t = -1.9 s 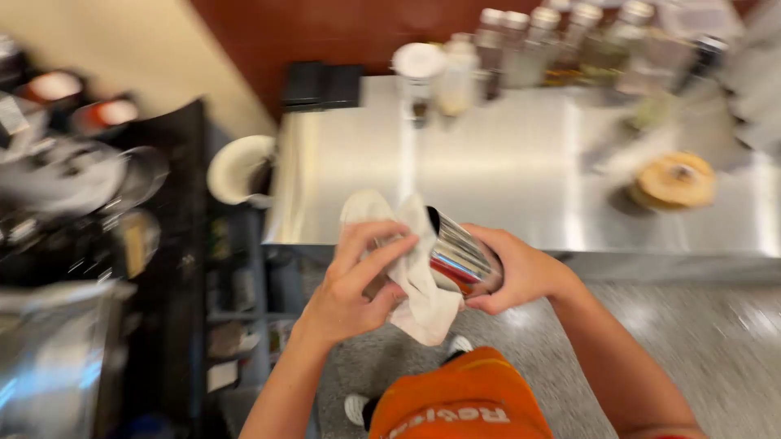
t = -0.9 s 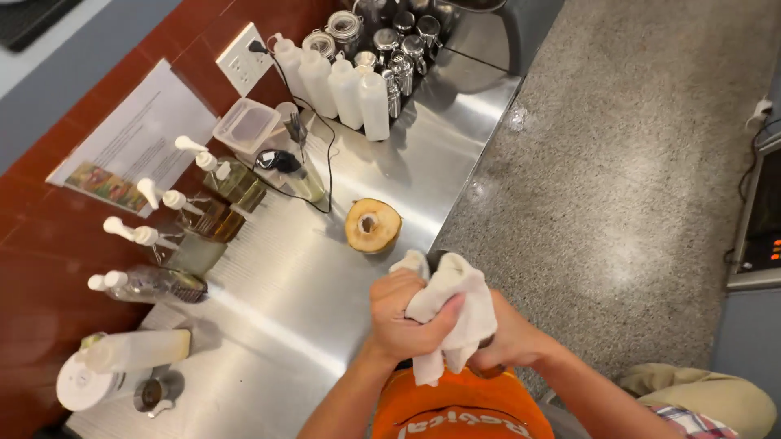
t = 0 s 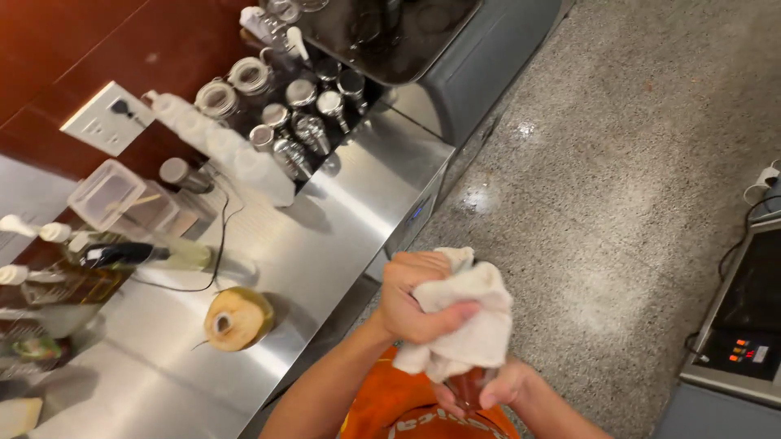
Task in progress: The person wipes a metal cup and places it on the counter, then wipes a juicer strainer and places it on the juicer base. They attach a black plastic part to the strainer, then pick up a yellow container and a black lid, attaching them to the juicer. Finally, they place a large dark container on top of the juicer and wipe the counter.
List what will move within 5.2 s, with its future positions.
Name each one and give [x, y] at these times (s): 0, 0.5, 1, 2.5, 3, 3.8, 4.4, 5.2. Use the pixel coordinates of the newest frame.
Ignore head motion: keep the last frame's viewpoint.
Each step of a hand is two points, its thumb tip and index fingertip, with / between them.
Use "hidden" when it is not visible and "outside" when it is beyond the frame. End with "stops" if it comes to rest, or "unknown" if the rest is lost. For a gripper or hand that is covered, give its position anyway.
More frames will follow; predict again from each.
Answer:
white cloth: [464, 320] [485, 163] [489, 99] [564, 117] [544, 139] [500, 155] [402, 184] [282, 122]
metal shaker cup: [469, 378] [511, 219] [557, 100] [585, 64] [549, 61] [470, 154] [412, 167] [232, 78]
left hand: [471, 310]/[441, 312] [479, 144]/[473, 153] [437, 78]/[466, 64] [587, 112]/[603, 83] [567, 125]/[552, 112] [512, 171]/[511, 159] [436, 164]/[384, 143] [249, 72]/[234, 88]
right hand: [490, 405]/[435, 373] [500, 248]/[487, 228] [558, 141]/[522, 132] [608, 15]/[625, 36] [577, 6]/[580, 40] [457, 148]/[474, 157] [415, 148]/[408, 159] [395, 122]/[394, 137]

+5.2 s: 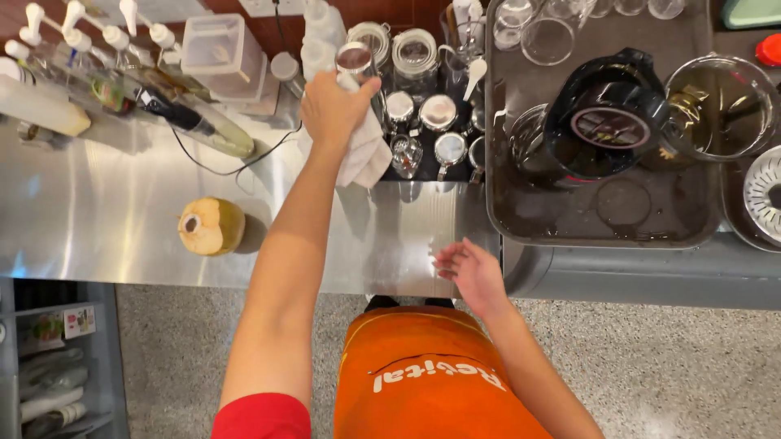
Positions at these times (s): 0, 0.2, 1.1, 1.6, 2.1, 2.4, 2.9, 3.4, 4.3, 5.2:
white cloth: [361, 149] [357, 140] [375, 140] [369, 134] [380, 125] [384, 116] [381, 114] [353, 91] [353, 140] [368, 224]
metal shaker cup: [359, 71] [357, 63] [394, 78] [393, 80] [399, 88] [396, 81] [395, 70] [370, 25] [369, 86] [367, 110]
left hand: [377, 81]/[354, 78] [376, 76]/[344, 78] [404, 94]/[393, 87] [400, 81]/[361, 54] [395, 67]/[365, 66] [393, 60]/[359, 61] [401, 56]/[364, 52] [382, 16]/[356, 6] [380, 96]/[356, 76] [372, 196]/[369, 160]
right hand: [466, 240]/[449, 250] [474, 240]/[456, 248] [480, 237]/[463, 247] [473, 235]/[458, 246] [475, 238]/[459, 249] [485, 244]/[469, 254] [446, 210]/[430, 207] [417, 124]/[413, 120] [408, 134]/[407, 123] [436, 222]/[413, 208]

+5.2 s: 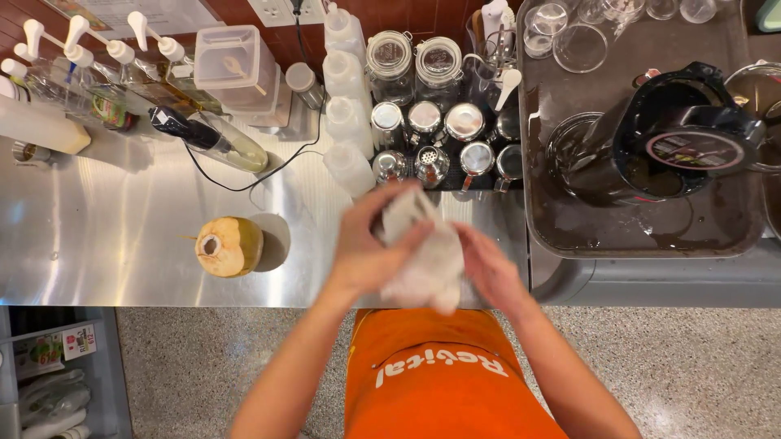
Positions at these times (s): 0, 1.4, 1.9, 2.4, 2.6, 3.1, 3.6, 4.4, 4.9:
white cloth: [422, 254] [642, 411] [671, 396] [673, 317] [648, 306] [641, 322] [756, 257] outside [662, 297]
slotted metal juicer strainer: outside outside outside outside outside outside outside outside [749, 309]
left hand: [427, 225]/[418, 185] [635, 417]/[658, 393] [721, 405]/[742, 410] [698, 304]/[723, 307] [674, 303]/[694, 295] [684, 360]/[683, 327] outside outside [753, 390]/[751, 377]
right hand: [477, 241]/[449, 225] outside/[734, 423] [756, 420]/[737, 404] outside outside outside outside outside outside/[767, 280]

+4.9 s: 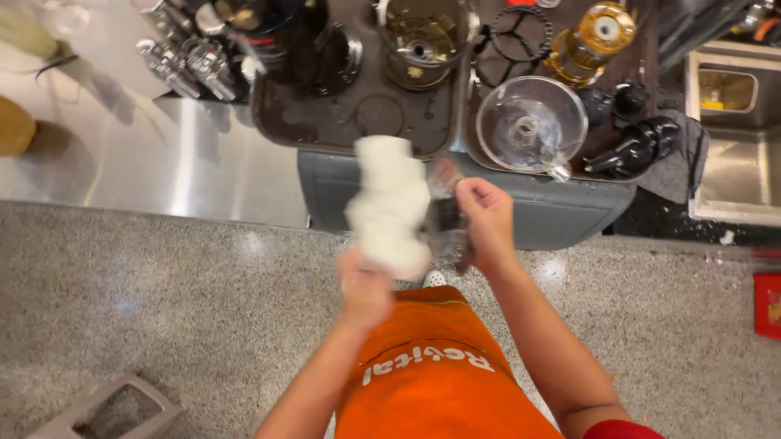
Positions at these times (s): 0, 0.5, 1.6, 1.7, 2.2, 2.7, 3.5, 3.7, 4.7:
white cloth: [390, 207] [373, 229] [228, 180] stops
slotted metal juicer strainer: [447, 216] [424, 218] [420, 266] [443, 276] [527, 209] [525, 139] [519, 135] [517, 135] [527, 146]
clear plastic juicer bowl with spout: [531, 124] [531, 124] [531, 124] [531, 124] [531, 124] [531, 124] [526, 132] [521, 133] [521, 148]
left hand: [390, 261]/[394, 252] [329, 266]/[334, 242] [397, 247]/[408, 239] [421, 255]/[432, 245] [505, 205]/[497, 173] [528, 158]/[538, 123] [521, 149]/[523, 120] [520, 149]/[523, 120] [483, 135]/[477, 130]
right hand: [460, 183]/[453, 186] [396, 215]/[382, 221] [465, 272]/[455, 268] [490, 281]/[479, 276] [578, 224]/[572, 203] [568, 153]/[569, 131] [544, 182]/[573, 154] [542, 180]/[572, 153] [557, 204]/[571, 181]

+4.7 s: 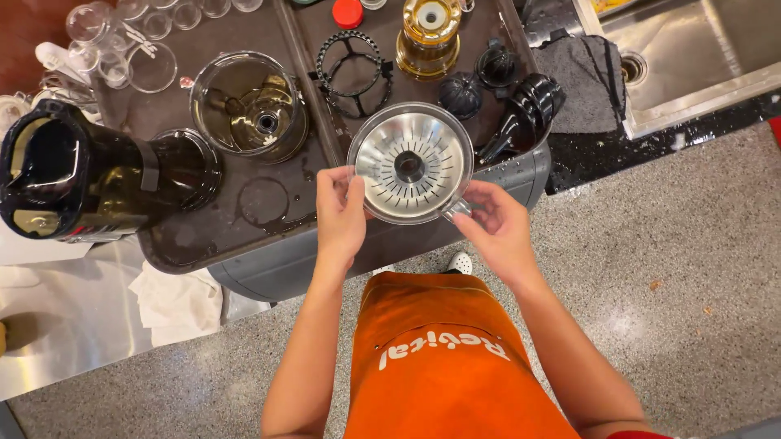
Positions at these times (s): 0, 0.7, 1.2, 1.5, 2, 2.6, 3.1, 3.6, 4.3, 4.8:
slotted metal juicer strainer: [410, 165] [502, 182] [653, 177] outside outside [625, 174] [563, 183] [549, 179] [571, 186] [603, 195]
clear plastic juicer bowl with spout: [410, 165] [502, 183] [642, 173] outside outside [634, 175] [567, 182] [551, 181] [575, 185] [608, 194]
large black ribbed reamer cone: [459, 95] [459, 95] [459, 95] [459, 95] [459, 95] [459, 95] [469, 96] [458, 116] [505, 66] [498, 67]
left hand: [357, 179]/[353, 173] [457, 161]/[453, 147] [541, 195]/[552, 155] [549, 204]/[563, 175] [532, 255]/[532, 237] [501, 240]/[502, 222] [468, 109]/[473, 62] [464, 149]/[452, 86] [506, 100]/[507, 27] [476, 83]/[514, 41]
right hand: [457, 217]/[463, 186] [530, 222]/[489, 230] [642, 227]/[575, 218] outside/[736, 198] [743, 241]/[704, 205] [616, 221]/[621, 191] [578, 226]/[565, 214] [558, 228]/[550, 218] [580, 235]/[570, 224] [609, 245]/[597, 231]

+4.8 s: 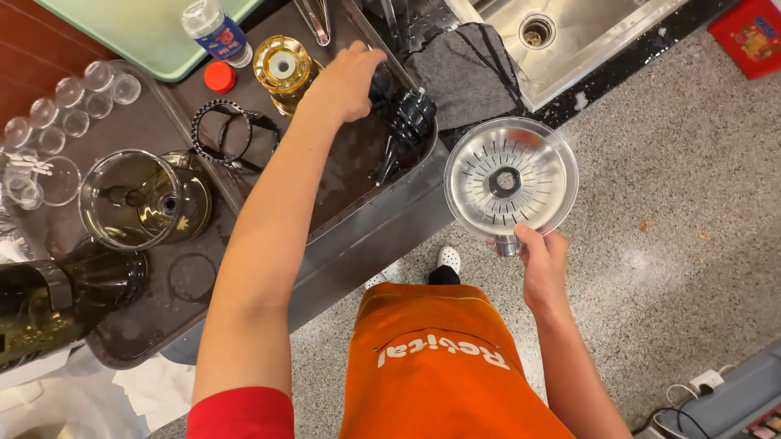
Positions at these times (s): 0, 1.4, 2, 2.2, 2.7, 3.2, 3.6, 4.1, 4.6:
slotted metal juicer strainer: [506, 180] [516, 172] [468, 217] [470, 225] [574, 190] outside outside outside outside
clear plastic juicer bowl with spout: [510, 178] [521, 172] [468, 215] [470, 223] [579, 190] outside outside outside outside
large black ribbed reamer cone: [381, 83] [426, 160] [457, 230] [456, 234] [577, 166] outside outside outside outside
left hand: [362, 106]/[382, 58] [435, 191]/[435, 127] [452, 261]/[481, 209] [453, 267]/[481, 216] [596, 197]/[599, 139] outside outside outside outside
right hand: [522, 228]/[513, 215] [502, 225]/[496, 207] [449, 269]/[450, 264] [454, 276]/[460, 268] [576, 246]/[568, 246] outside outside outside outside

